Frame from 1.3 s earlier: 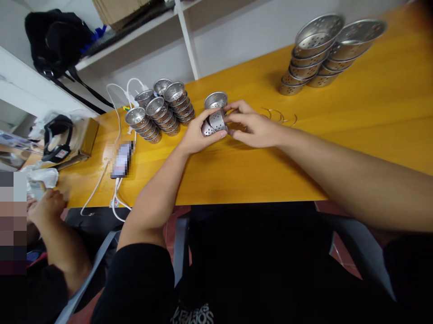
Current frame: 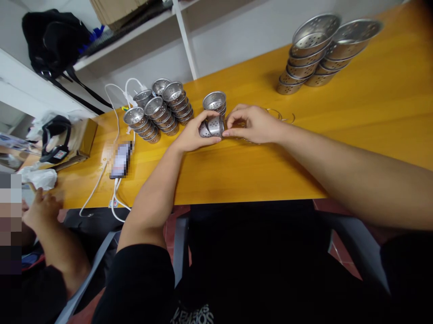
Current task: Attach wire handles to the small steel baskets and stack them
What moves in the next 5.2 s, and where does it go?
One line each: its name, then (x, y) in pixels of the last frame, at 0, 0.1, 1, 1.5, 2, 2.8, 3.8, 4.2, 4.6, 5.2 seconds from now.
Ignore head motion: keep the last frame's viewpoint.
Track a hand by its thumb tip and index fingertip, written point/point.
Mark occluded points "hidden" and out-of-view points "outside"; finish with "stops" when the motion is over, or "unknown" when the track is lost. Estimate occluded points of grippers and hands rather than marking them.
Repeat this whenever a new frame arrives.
small perforated steel basket: (215, 126) (215, 126) (216, 112) (239, 82) (225, 96) (225, 102) (222, 98) stops
small perforated steel basket: (204, 130) (204, 129) (199, 124) (202, 125) (206, 128) (210, 131) (204, 114) (215, 115) (213, 115) (218, 113)
left hand: (221, 145)/(219, 116) (221, 144)/(218, 117) (209, 124)/(208, 105) (208, 127)/(200, 98) (213, 134)/(209, 101) (221, 137)/(217, 95) (216, 132)/(203, 96) (222, 131)/(218, 98) (221, 130)/(218, 97) (223, 123)/(220, 94)
right hand: (218, 138)/(228, 133) (218, 137)/(229, 131) (220, 127)/(222, 124) (232, 104)/(234, 101) (226, 111)/(219, 109) (223, 124)/(219, 117) (223, 119)/(220, 89) (210, 140)/(204, 127) (212, 131)/(212, 122) (211, 130)/(222, 123)

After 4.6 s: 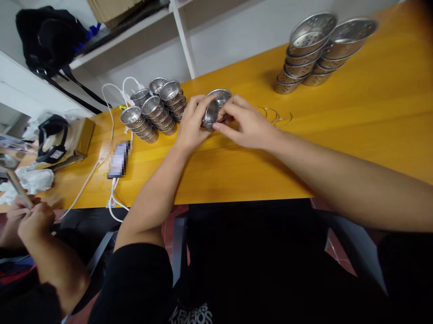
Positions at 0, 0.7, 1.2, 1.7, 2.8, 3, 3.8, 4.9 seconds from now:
small perforated steel basket: (211, 114) (216, 113) (198, 103) (192, 99) (208, 102) (208, 102) (188, 76) (188, 76)
stack of small steel baskets: (219, 116) (219, 116) (219, 116) (219, 116) (211, 122) (212, 122) hidden (194, 95)
left hand: (219, 129)/(216, 97) (220, 123)/(218, 94) (209, 117)/(190, 86) (199, 111)/(182, 86) (208, 117)/(200, 86) (208, 116)/(200, 85) unknown
right hand: (209, 130)/(209, 121) (209, 129)/(220, 123) (215, 126)/(217, 118) (233, 122)/(234, 109) (218, 132)/(207, 101) (217, 128)/(206, 104) (218, 134)/(212, 108) (284, 74)/(297, 44)

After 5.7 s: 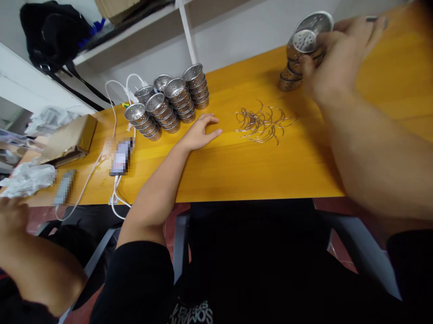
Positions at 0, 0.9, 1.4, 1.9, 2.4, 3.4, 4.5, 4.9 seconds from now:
small perforated steel basket: (309, 36) (286, 34) (217, 110) (219, 113) (220, 113) (217, 111) (208, 110) (211, 111)
small perforated steel basket: hidden (268, 50) (209, 121) (217, 141) stops
left hand: (219, 132)/(218, 122) (222, 129)/(215, 108) (231, 127)/(217, 92) (222, 122)/(219, 108) (226, 122)/(220, 100) (214, 123)/(216, 104) (210, 117)/(208, 105) (215, 120)/(208, 105)
right hand: (297, 71)/(305, 43) (272, 77)/(277, 40) (218, 126)/(216, 115) (220, 129)/(222, 124) (219, 132)/(215, 116) (222, 132)/(215, 117) (232, 129)/(238, 123) (234, 125)/(226, 122)

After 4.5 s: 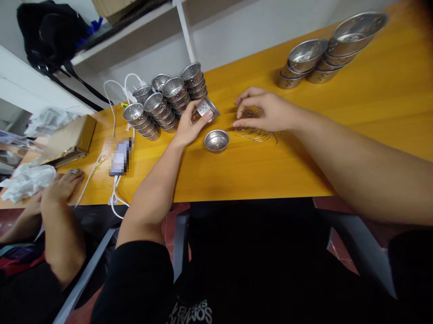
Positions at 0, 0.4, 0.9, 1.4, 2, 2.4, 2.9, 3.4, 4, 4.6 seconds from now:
small perforated steel basket: (207, 110) (210, 110) (211, 111) (214, 114) (216, 111) (227, 105) stops
small perforated steel basket: (216, 140) (216, 140) (216, 140) (216, 140) (225, 131) (230, 115) (221, 115) (220, 115) (215, 117) (206, 107)
left hand: (209, 117)/(207, 104) (214, 120)/(207, 105) (215, 124)/(205, 104) (217, 127)/(209, 109) (209, 124)/(205, 108) (219, 131)/(220, 109) (225, 133)/(223, 104) (224, 133)/(221, 104) (222, 131)/(215, 104) (213, 121)/(203, 96)
right hand: (231, 128)/(237, 122) (233, 125)/(225, 121) (251, 124)/(256, 123) (234, 135)/(232, 130) (229, 143)/(230, 139) (224, 127)/(231, 126) (218, 131)/(221, 128) (223, 127)/(221, 122) (227, 130)/(225, 124) (233, 122)/(233, 102)

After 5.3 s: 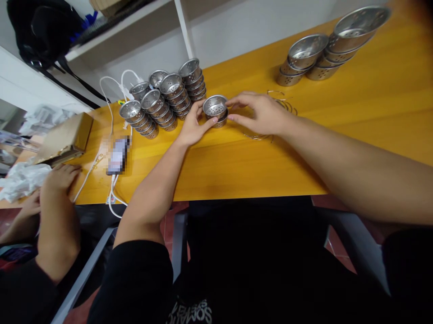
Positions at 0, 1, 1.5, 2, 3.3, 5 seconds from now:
small perforated steel basket: (308, 50) (308, 50) (303, 51) (306, 49) (219, 105) hidden
left hand: (217, 122)/(211, 102) (220, 124)/(214, 108) (218, 125)/(212, 108) (218, 124)/(212, 107) (224, 123)/(217, 89) unknown
right hand: (224, 120)/(218, 108) (224, 122)/(219, 113) (302, 68)/(307, 35) (300, 66)/(299, 57) (222, 124)/(229, 117) (237, 115)/(240, 109)

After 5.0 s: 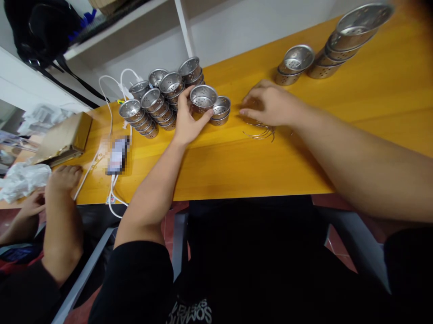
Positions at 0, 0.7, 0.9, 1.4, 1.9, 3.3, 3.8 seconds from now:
small perforated steel basket: (362, 24) (362, 24) (362, 24) (362, 24) (362, 24) (345, 36) (340, 36)
right hand: (238, 114)/(240, 108) (227, 117)/(221, 100) (226, 119)/(222, 101) (227, 119)/(221, 102) (226, 120)/(219, 101) (315, 60)/(340, 32) (319, 58)/(346, 25)

